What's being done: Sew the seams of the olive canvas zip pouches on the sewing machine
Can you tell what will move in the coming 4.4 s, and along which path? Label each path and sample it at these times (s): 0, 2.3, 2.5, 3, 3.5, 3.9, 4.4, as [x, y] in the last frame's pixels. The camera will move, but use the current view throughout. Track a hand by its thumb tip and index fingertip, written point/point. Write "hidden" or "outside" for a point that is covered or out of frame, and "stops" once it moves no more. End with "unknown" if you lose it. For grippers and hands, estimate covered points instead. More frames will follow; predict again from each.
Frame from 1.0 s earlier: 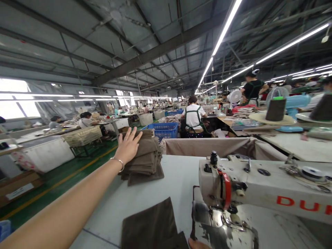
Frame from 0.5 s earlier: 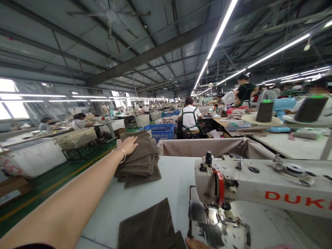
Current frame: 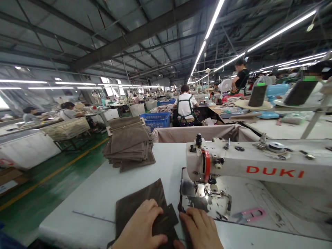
olive canvas zip pouch: [145, 211] [178, 198] [178, 204] [175, 204] [174, 199] [174, 201] [174, 199]
right hand: [181, 237]/[181, 215] [200, 203]/[194, 201] [202, 210]/[195, 203] [202, 210]/[195, 204] [205, 211]/[195, 203] [225, 217]/[207, 208] [208, 217]/[203, 217]

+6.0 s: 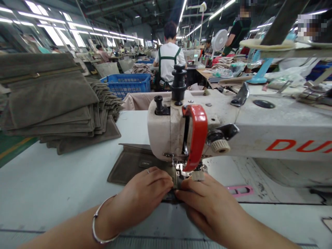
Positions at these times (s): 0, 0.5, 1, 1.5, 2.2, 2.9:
olive canvas zip pouch: [144, 169] [144, 168] [144, 169] [143, 169] [144, 153] [136, 212]
left hand: [166, 188]/[175, 187] [168, 185]/[175, 187] [167, 191]/[176, 191] [167, 198]/[177, 196] [171, 170]/[174, 173] [162, 178]/[174, 177]
right hand: [190, 203]/[176, 201] [193, 205]/[176, 198] [194, 205]/[175, 199] [193, 203]/[172, 195] [188, 190]/[174, 172] [189, 193]/[175, 181]

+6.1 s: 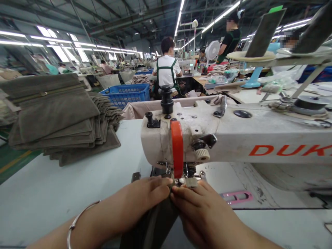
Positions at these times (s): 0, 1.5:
olive canvas zip pouch: [150, 220] [159, 218]
left hand: [160, 195]/[176, 193] [115, 238]/[111, 237]
right hand: [184, 210]/[168, 200] [178, 239]/[178, 239]

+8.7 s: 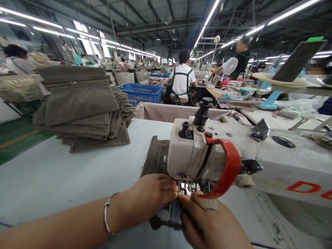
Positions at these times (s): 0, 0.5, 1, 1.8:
olive canvas zip pouch: [160, 165] [160, 158] [157, 160] [143, 219]
left hand: [177, 201]/[181, 199] [174, 185]/[176, 188] [170, 184]/[178, 186] outside/[178, 238]
right hand: [192, 217]/[178, 197] [189, 212]/[180, 196] [192, 212]/[180, 201] [196, 230]/[180, 224]

